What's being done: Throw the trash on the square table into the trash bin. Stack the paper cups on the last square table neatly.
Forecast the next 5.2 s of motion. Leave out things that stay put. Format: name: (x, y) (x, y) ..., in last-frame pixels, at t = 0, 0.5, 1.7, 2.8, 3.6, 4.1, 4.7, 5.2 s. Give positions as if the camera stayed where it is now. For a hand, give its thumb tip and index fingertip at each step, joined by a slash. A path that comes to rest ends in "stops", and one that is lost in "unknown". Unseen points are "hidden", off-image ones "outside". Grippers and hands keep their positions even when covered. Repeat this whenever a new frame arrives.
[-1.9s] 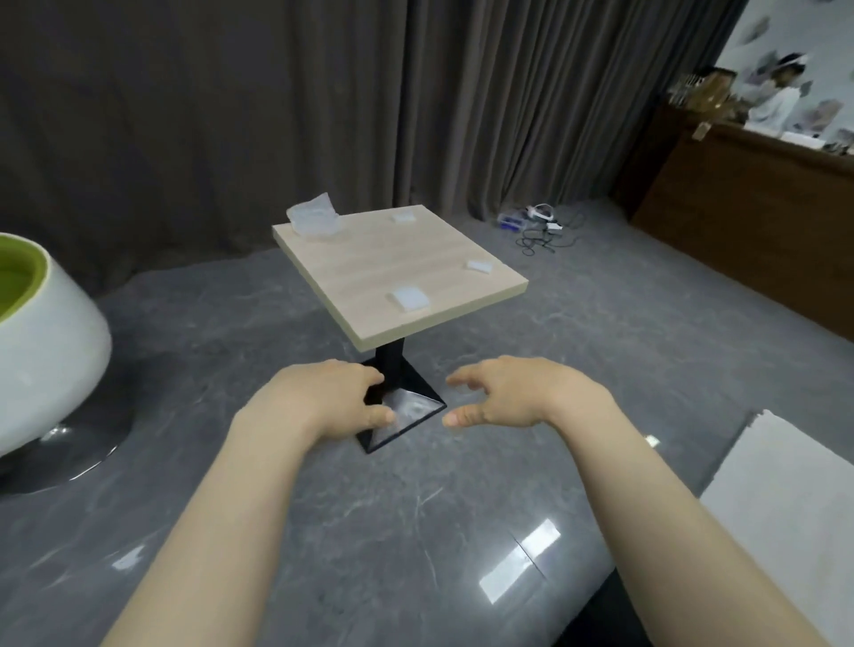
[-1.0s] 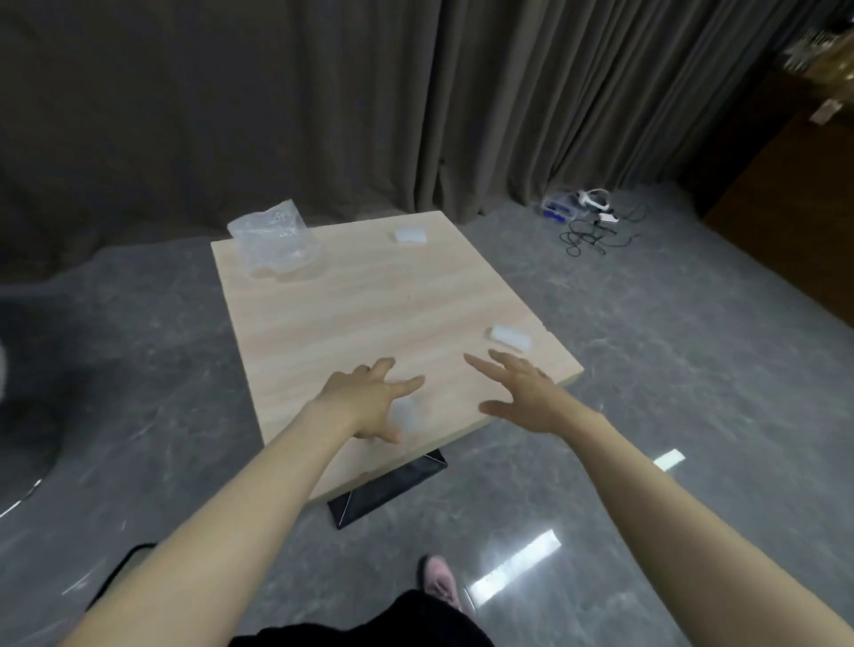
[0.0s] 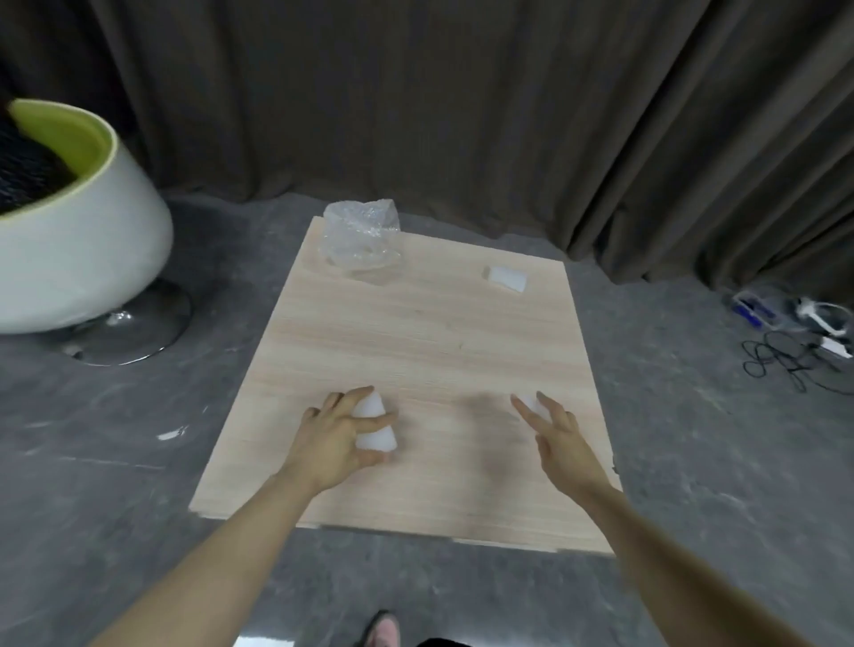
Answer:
square white foam block: (374, 423) (93, 377) hidden hidden outside outside outside hidden
narrow white foam piece: (540, 410) (255, 312) hidden hidden outside outside outside hidden
left hand: (386, 452)/(398, 414) (136, 389)/(112, 342) unknown
right hand: (549, 432)/(515, 390) (294, 338)/(221, 317) unknown

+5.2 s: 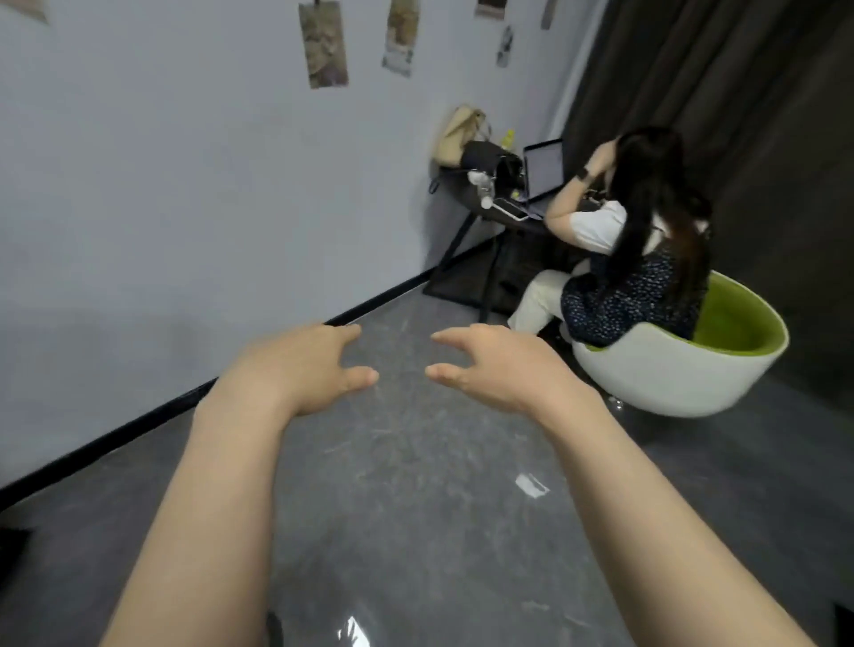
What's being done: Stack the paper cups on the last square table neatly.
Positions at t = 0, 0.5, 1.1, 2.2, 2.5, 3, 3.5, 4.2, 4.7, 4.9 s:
left hand: (379, 366)/(365, 315) (847, 416)/(820, 365) outside outside outside outside outside outside outside outside
right hand: (423, 363)/(425, 327) outside outside outside outside outside outside outside outside outside

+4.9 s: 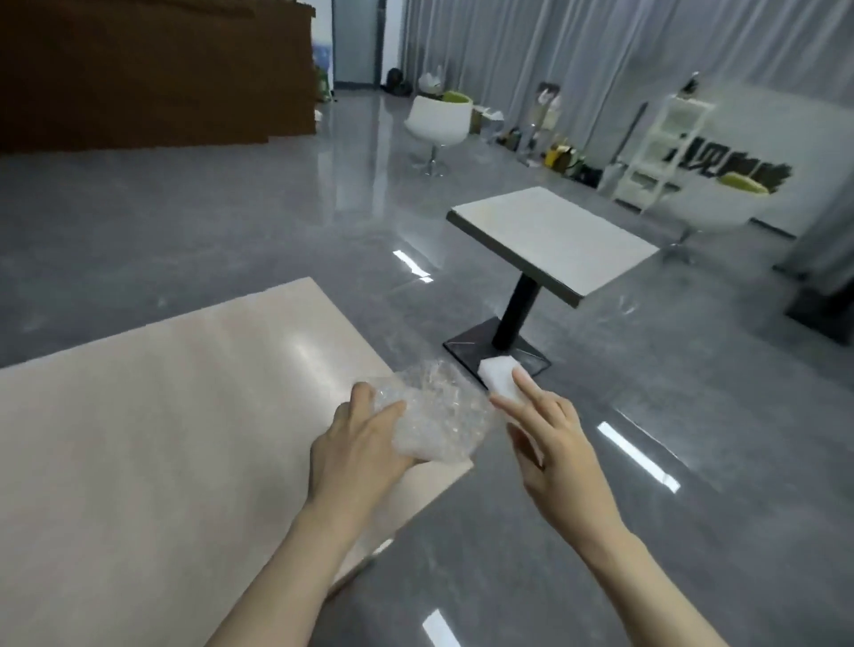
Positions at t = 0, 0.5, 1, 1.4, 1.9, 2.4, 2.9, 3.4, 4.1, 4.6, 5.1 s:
small white foam block: (503, 379) outside outside outside outside outside outside outside outside hidden hidden
clear bubble wrap: (434, 412) (823, 513) outside outside outside outside outside outside outside outside hidden
left hand: (436, 446)/(411, 402) (783, 533)/(728, 503) outside outside outside outside outside outside outside outside outside
right hand: (509, 433)/(490, 401) outside/(847, 518) outside outside outside outside outside outside outside outside outside

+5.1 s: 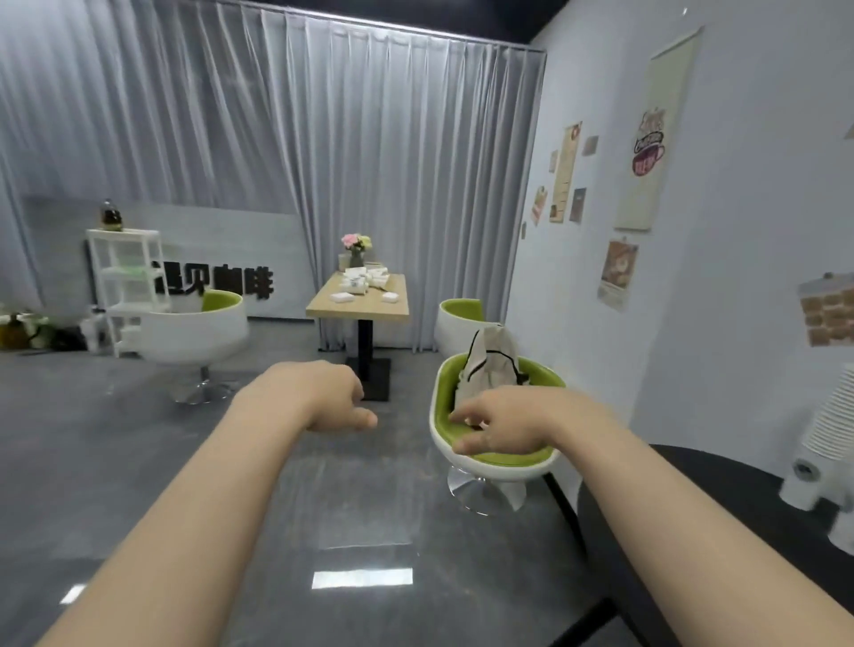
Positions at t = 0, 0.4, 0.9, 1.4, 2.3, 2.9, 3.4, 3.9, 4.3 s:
left hand: (381, 415)/(366, 390) (319, 344)/(312, 333) (300, 304)/(291, 297) (257, 284)/(252, 282) (256, 261)/(252, 261) (272, 252)/(274, 253) (303, 254)/(307, 255) (322, 265)/(330, 265) (329, 270)/(339, 267)
right hand: (448, 443)/(442, 415) (366, 369)/(370, 355) (346, 298)/(345, 292) (284, 281)/(287, 280) (277, 260)/(279, 262) (285, 259)/(291, 261) (313, 264)/(320, 266) (334, 272)/(342, 273) (344, 280)/(354, 278)

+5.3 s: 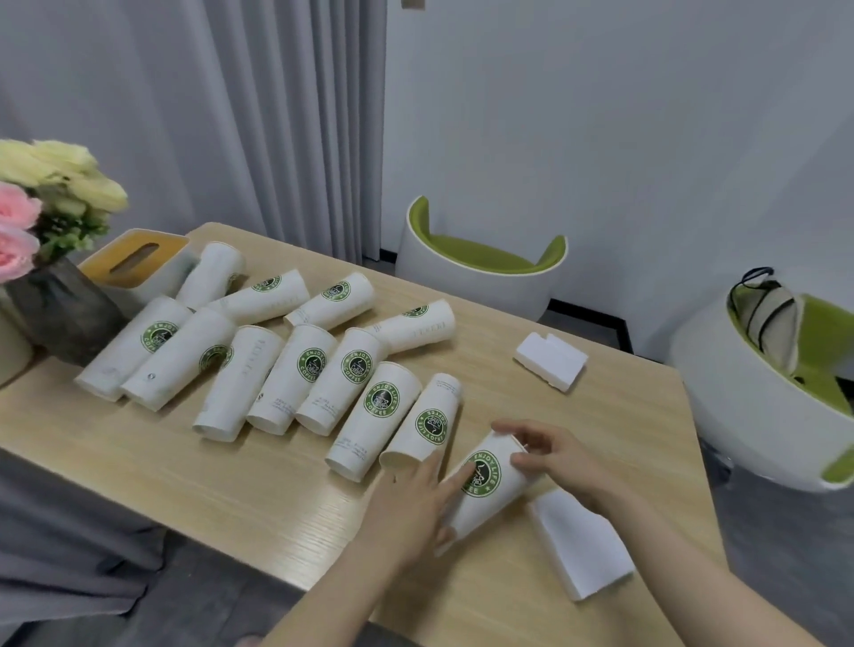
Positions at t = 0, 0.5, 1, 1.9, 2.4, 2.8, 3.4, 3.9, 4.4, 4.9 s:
white paper cup with green logo: (478, 487) (438, 502) (355, 492) (314, 495) (353, 492) (393, 481) (405, 479) (373, 498) (286, 520) (233, 533)
white paper cup with green logo: (424, 427) (424, 427) (429, 423) (465, 470) (468, 442) (510, 416) (490, 417) (422, 446) (348, 464) (303, 465)
left hand: (455, 517)/(473, 452) (463, 531)/(446, 436) (376, 515)/(355, 425) (340, 513)/(312, 426) (378, 512)/(360, 424) (413, 502)/(411, 424) (429, 503)/(426, 422) (418, 509)/(406, 421) (351, 499)/(311, 411) (304, 506)/(265, 419)
right hand: (513, 464)/(493, 431) (460, 478)/(441, 437) (438, 461)/(398, 424) (424, 507)/(393, 429) (433, 462)/(444, 380) (502, 392)/(536, 346) (515, 395)/(516, 384) (427, 449)/(424, 438) (383, 424)/(396, 398) (386, 412)/(381, 378)

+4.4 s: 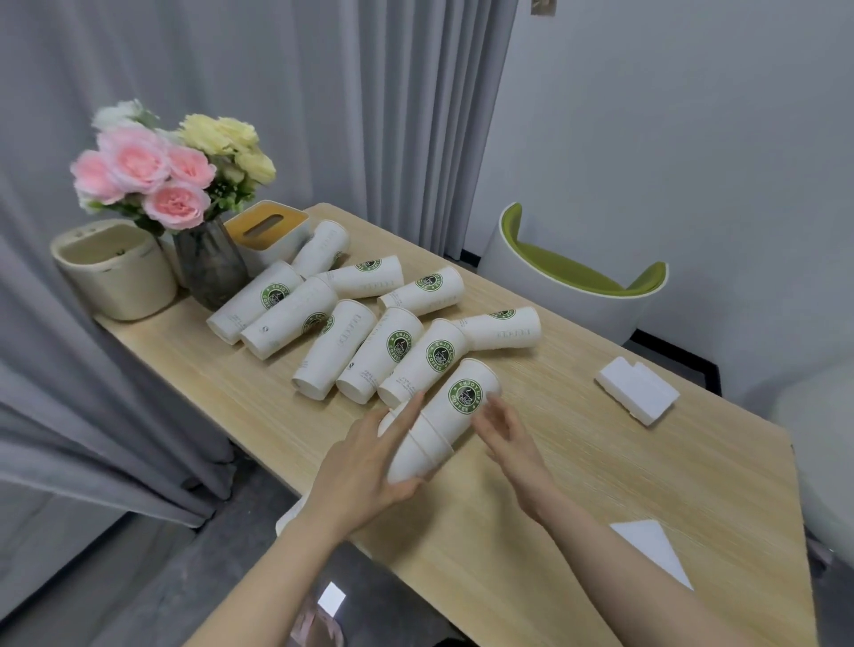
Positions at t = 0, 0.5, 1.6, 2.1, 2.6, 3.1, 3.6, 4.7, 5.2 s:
white paper cup with green logo: (363, 480) (315, 476) (380, 471) (378, 451) (306, 405) (242, 401) (268, 373) (308, 384) (338, 380)
white paper cup with green logo: (426, 444) (383, 432) (450, 437) (451, 421) (369, 391) (309, 388) (341, 353) (375, 371) (407, 370)
white paper cup with green logo: (458, 402) (445, 409) (513, 393) (475, 400) (377, 379) (314, 379) (345, 343) (386, 360) (415, 360)
white paper cup with green logo: (424, 363) (424, 363) (424, 363) (424, 363) (424, 363) (424, 363) (424, 357) (459, 369) (478, 369)
left hand: (427, 476)/(407, 387) (385, 471)/(367, 384) (448, 471)/(442, 386) (450, 462)/(447, 372) (377, 430)/(391, 350) (327, 418)/(338, 335) (358, 380)/(354, 297) (392, 397)/(400, 320) (416, 400)/(427, 324)
right hand: (467, 414)/(479, 393) (463, 405)/(461, 372) (561, 383)/(559, 348) (487, 405)/(479, 369) (380, 388)/(380, 349) (364, 377)/(378, 348) (429, 345)/(436, 313) (500, 348)/(493, 325) (515, 353)/(514, 329)

